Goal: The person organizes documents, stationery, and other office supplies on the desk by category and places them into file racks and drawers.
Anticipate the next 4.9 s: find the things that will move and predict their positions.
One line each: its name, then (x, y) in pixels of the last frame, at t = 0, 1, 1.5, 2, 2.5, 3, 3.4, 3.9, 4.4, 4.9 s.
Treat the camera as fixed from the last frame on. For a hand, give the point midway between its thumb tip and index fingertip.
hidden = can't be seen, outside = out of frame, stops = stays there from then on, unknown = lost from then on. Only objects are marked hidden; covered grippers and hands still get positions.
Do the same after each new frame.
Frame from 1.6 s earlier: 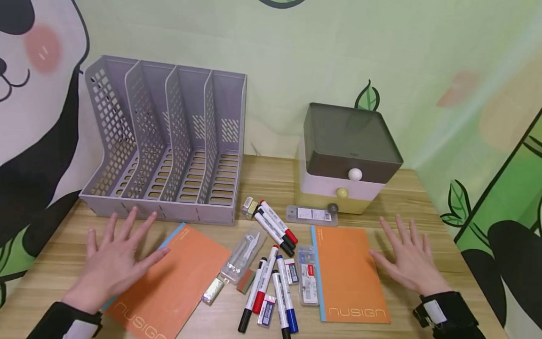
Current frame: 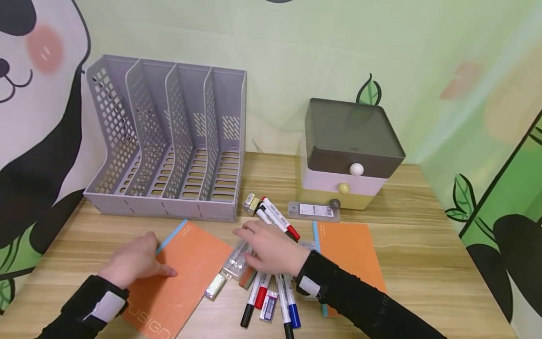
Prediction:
orange notebook with blue spine: (174, 281) (164, 270) (193, 231) (221, 201) (236, 199) (234, 201) (204, 173) (193, 132) (220, 129) (228, 121)
left hand: (171, 255) (173, 243) (183, 215) (204, 196) (225, 197) (232, 201) (208, 190) (199, 159) (222, 144) (230, 135)
right hand: (238, 236) (244, 222) (252, 208) (248, 203) (256, 195) (259, 191) (274, 189) (276, 194) stops

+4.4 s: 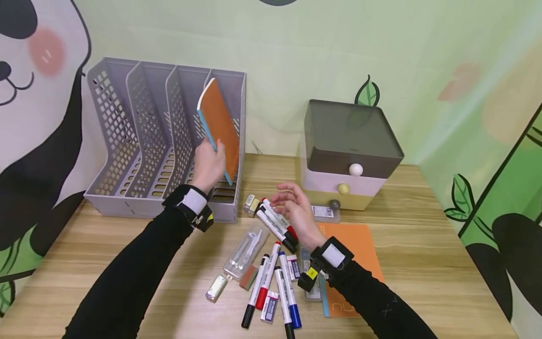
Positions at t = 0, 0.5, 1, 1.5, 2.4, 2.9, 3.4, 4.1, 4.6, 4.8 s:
orange notebook with blue spine: (220, 130) (228, 123) (222, 136) stops
left hand: (222, 145) (230, 136) (227, 150) (219, 169) (255, 189) (297, 233) (316, 278) (319, 282) (318, 279) (320, 275)
right hand: (277, 195) (275, 195) (275, 196) (277, 196) (310, 206) (347, 218) (365, 235) (364, 239) (366, 240) (374, 237)

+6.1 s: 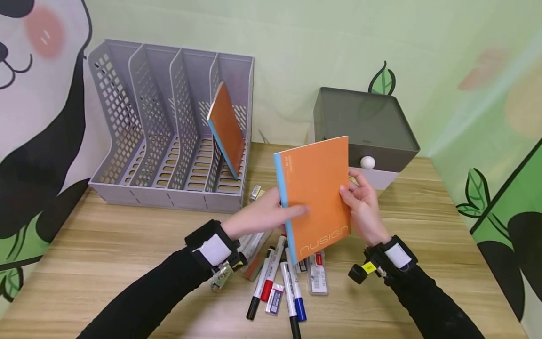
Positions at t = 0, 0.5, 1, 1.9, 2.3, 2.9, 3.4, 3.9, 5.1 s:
orange notebook with blue spine: (315, 198) (302, 197) (280, 178) (209, 132) (221, 117) (238, 115) (238, 123) (229, 131) (229, 129)
left hand: (304, 198) (294, 191) (274, 184) (211, 152) (220, 144) (241, 132) (240, 147) (225, 164) (277, 224)
right hand: (331, 178) (318, 175) (325, 175) (317, 179) (315, 182) (315, 183) (314, 185) (313, 187) (312, 205)

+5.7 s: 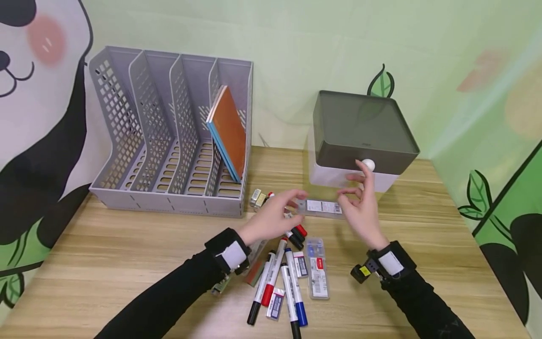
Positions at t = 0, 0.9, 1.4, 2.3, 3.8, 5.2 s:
dark gray drawer with white knob: (365, 159) (366, 160) (367, 165) (368, 167) (375, 179) (375, 179)
clear plastic compass case: (252, 254) (252, 254) (252, 254) (252, 254) (252, 254) (256, 237)
left hand: (300, 203) (315, 169) (314, 174) (314, 176) (292, 196) (261, 227)
right hand: (339, 178) (347, 172) (353, 182) (345, 176) (333, 201) (295, 221)

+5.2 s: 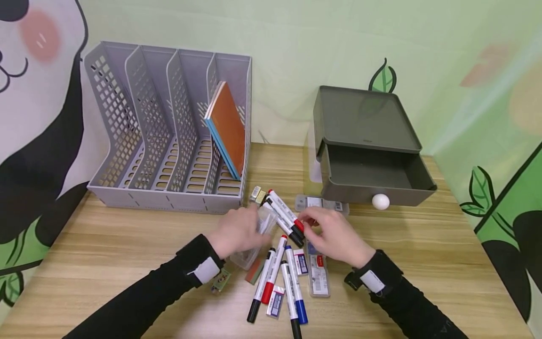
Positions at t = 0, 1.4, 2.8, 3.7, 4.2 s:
clear plastic compass case: (254, 237) (284, 203) (366, 171) (350, 164) (340, 166)
left hand: (261, 225) (274, 188) (330, 182) stops
right hand: (295, 219) (286, 207) (362, 163) (347, 156) (340, 159)

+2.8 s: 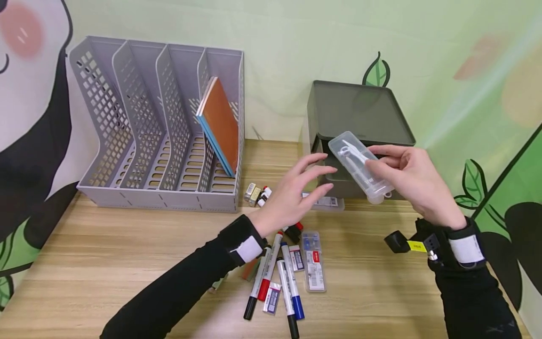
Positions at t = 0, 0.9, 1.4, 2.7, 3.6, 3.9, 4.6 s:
clear plastic compass case: (360, 167) (344, 160) (334, 162) stops
clear plastic case with red label: (313, 262) (313, 262) (313, 262) (313, 262) (313, 262) (313, 262) (312, 242)
left hand: (325, 178) (324, 180) (324, 181) (288, 214) (286, 237) (288, 239) (292, 230)
right hand: (356, 159) (341, 152) (334, 155) (313, 215) (299, 249) (299, 260) (302, 238)

